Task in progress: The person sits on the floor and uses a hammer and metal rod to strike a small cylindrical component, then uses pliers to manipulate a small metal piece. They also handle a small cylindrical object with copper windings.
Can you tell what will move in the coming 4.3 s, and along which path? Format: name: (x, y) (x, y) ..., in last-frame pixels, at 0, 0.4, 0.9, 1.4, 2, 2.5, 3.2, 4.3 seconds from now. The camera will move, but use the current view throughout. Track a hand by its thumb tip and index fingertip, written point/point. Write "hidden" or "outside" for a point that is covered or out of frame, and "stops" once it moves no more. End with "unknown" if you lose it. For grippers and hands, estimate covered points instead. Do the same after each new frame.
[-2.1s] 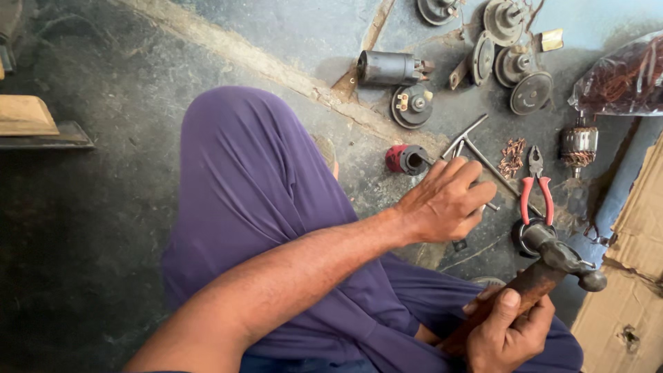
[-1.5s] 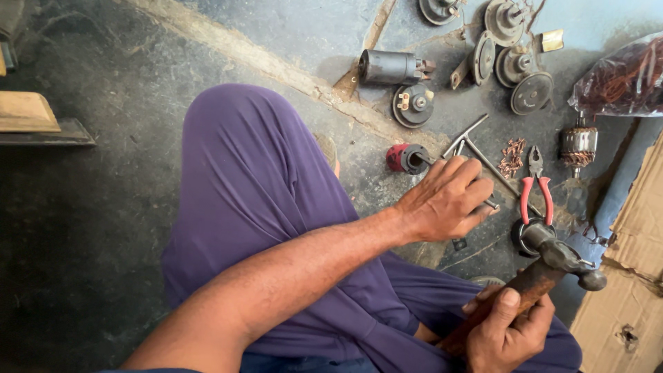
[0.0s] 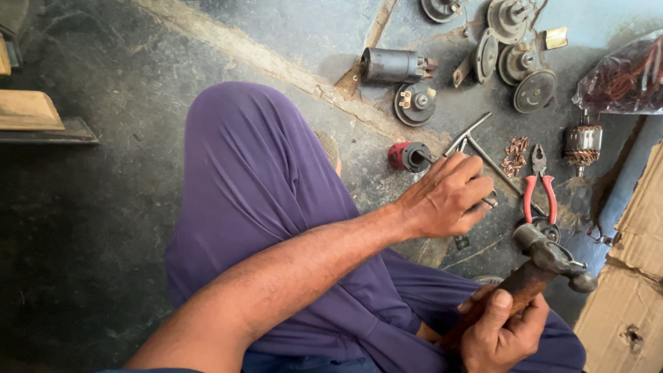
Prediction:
ball-peen hammer with wooden handle: (523, 284) (505, 276) (478, 246) (554, 300) (546, 298) (535, 296) (529, 292) (538, 220)
left hand: (483, 209)/(478, 192) (479, 207)/(479, 192) (457, 197)/(468, 187) (470, 209)/(471, 200) (472, 201)/(479, 195) (468, 191)/(478, 194) (465, 194)/(479, 194) (479, 196)/(489, 181)
right hand: (503, 289)/(517, 276) (484, 286)/(497, 276) (474, 273)/(484, 269) (540, 304)/(540, 293) (528, 303)/(532, 292) (516, 301)/(524, 287) (510, 296)/(521, 282) (482, 201)/(535, 201)

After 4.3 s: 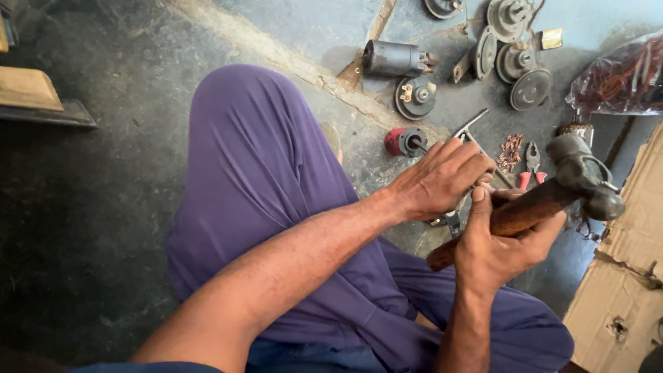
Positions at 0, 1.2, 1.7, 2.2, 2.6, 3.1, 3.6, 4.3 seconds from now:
ball-peen hammer with wooden handle: (537, 204) (528, 279) (515, 277) (511, 272) (511, 270) (512, 270) (500, 261) (487, 245)
left hand: (478, 183)/(487, 168) (464, 182)/(470, 172) (467, 177)/(476, 175) (463, 180)/(473, 171) stops
right hand: (481, 187)/(534, 186) (501, 276)/(510, 272) (487, 281)/(498, 269) (492, 275)/(497, 266) (491, 273)/(498, 262) (492, 275)/(499, 263) (480, 260)/(487, 252) (475, 256)/(479, 254)

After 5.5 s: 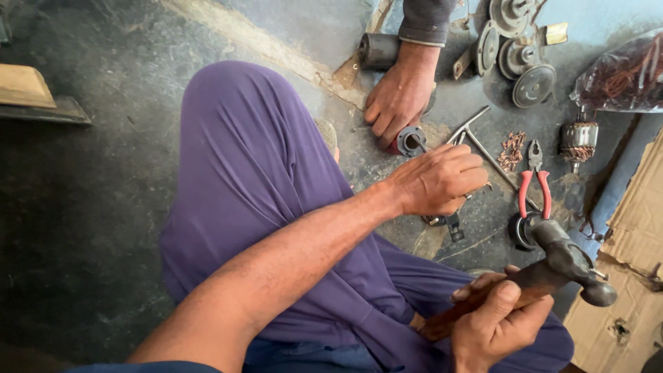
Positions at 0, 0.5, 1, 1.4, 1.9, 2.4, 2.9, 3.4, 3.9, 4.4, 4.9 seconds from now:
ball-peen hammer with wooden handle: (534, 282) (481, 245) (567, 307) (517, 226) (546, 228) (529, 215) (525, 213) (515, 260) (488, 256) (484, 244) (493, 254)
thin metal rod: (441, 168) (445, 172) (441, 174) (445, 175) (460, 177) (445, 166) (448, 167) stops
left hand: (462, 191)/(469, 184) (459, 190)/(470, 184) (457, 190)/(466, 184) (475, 200)/(481, 187) (460, 189)/(473, 170) (452, 182)/(451, 168) (450, 177)/(452, 164) (443, 174)/(453, 161) (440, 176)/(452, 163) stops
right hand: (513, 282)/(511, 275) (463, 251)/(467, 251) (498, 302)/(537, 287) (470, 201)/(508, 203) (504, 198)/(562, 202) (481, 186)/(538, 176) (481, 184)/(540, 174) (495, 245)/(520, 236) (472, 263)/(481, 251) (469, 254)/(478, 243) (480, 260)/(487, 250)

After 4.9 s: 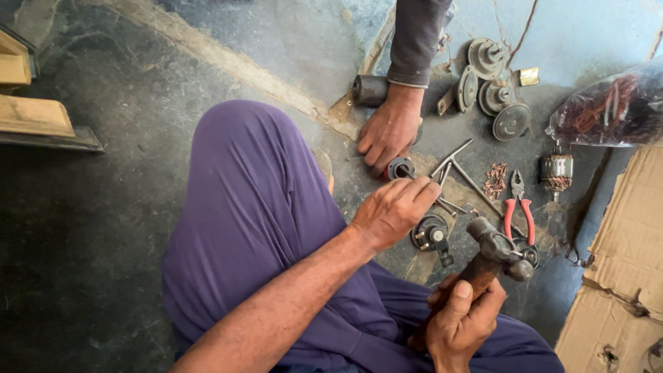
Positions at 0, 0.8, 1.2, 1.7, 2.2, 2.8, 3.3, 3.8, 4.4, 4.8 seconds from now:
ball-peen hammer with wooden handle: (478, 276) (473, 273) (467, 270) (473, 277) (492, 279) (499, 284) (498, 288) (504, 307) (496, 300) (478, 288)
thin metal rod: (434, 195) (434, 193) (435, 195) (436, 196) (436, 197) (431, 197) (432, 198) (431, 196) (435, 188) (431, 170)
left hand: (422, 200)/(433, 188) (424, 199)/(435, 186) (423, 200)/(434, 188) (421, 202)/(434, 189) (426, 206)/(442, 192) (427, 206)/(439, 194) (425, 206)/(439, 193) (426, 206)/(440, 193) (423, 190)/(446, 174) (430, 174)/(446, 163)
right hand: (465, 282)/(472, 271) (460, 282)/(468, 270) (454, 277)/(463, 265) (460, 285)/(472, 271) (474, 289)/(483, 279) (488, 292)/(490, 281) (485, 295)/(488, 283) (481, 304)/(488, 292) (491, 301)/(490, 288) (495, 285)/(475, 270)

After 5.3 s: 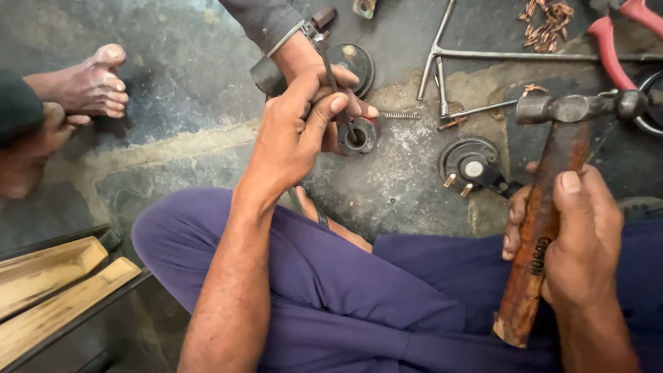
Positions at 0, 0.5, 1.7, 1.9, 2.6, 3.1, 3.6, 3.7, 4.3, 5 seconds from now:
ball-peen hammer with wooden handle: (549, 202) (547, 202) (528, 208) (522, 209) (520, 218) (519, 219) (531, 205) (521, 210) (519, 219) (516, 219)
thin metal rod: (335, 85) (349, 82) (321, 73) (321, 82) (307, 136) (328, 124) (326, 107) (331, 110) (344, 111) (355, 112)
left hand: (340, 91)/(352, 72) (343, 99)/(356, 74) (322, 83)/(342, 61) (322, 92)/(340, 74) (313, 148)/(321, 134) (330, 138)/(337, 121) (332, 121)/(342, 103) (337, 116)/(348, 100) (347, 119)/(361, 97) (357, 125)/(369, 96)
right hand: (569, 174)/(536, 172) (569, 172)/(535, 174) (550, 170)/(521, 174) (544, 174)/(513, 176) (550, 177)/(511, 177) (549, 173)/(513, 176) (551, 175)/(520, 169) (543, 176)/(511, 169) (544, 181)/(506, 177) (543, 180)/(503, 176)

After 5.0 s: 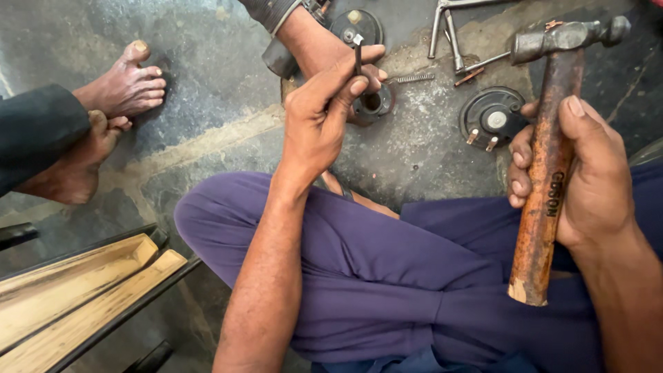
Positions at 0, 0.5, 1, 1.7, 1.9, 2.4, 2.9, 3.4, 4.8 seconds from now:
ball-peen hammer with wooden handle: (551, 153) (549, 153) (545, 153) (537, 136) (472, 143) (443, 145) (469, 146) (469, 151) (523, 164)
thin metal rod: (358, 67) (361, 69) (367, 72) (372, 77) (366, 79) (363, 88) (355, 75) (367, 79) (348, 86)
left hand: (362, 80)/(370, 47) (362, 82)/(371, 48) (362, 75)/(369, 52) (359, 93)/(374, 59) (353, 95)/(366, 59) (352, 93)/(369, 59) (343, 87)/(352, 52) (350, 94)/(364, 59) (342, 91)/(348, 65)
right hand: (577, 103)/(532, 110) (573, 104)/(528, 111) (579, 100)/(534, 123) (495, 155)/(508, 107) (447, 154)/(464, 86) (417, 152)/(429, 97) (445, 156)/(458, 95) (444, 161)/(457, 105) (500, 158)/(513, 112)

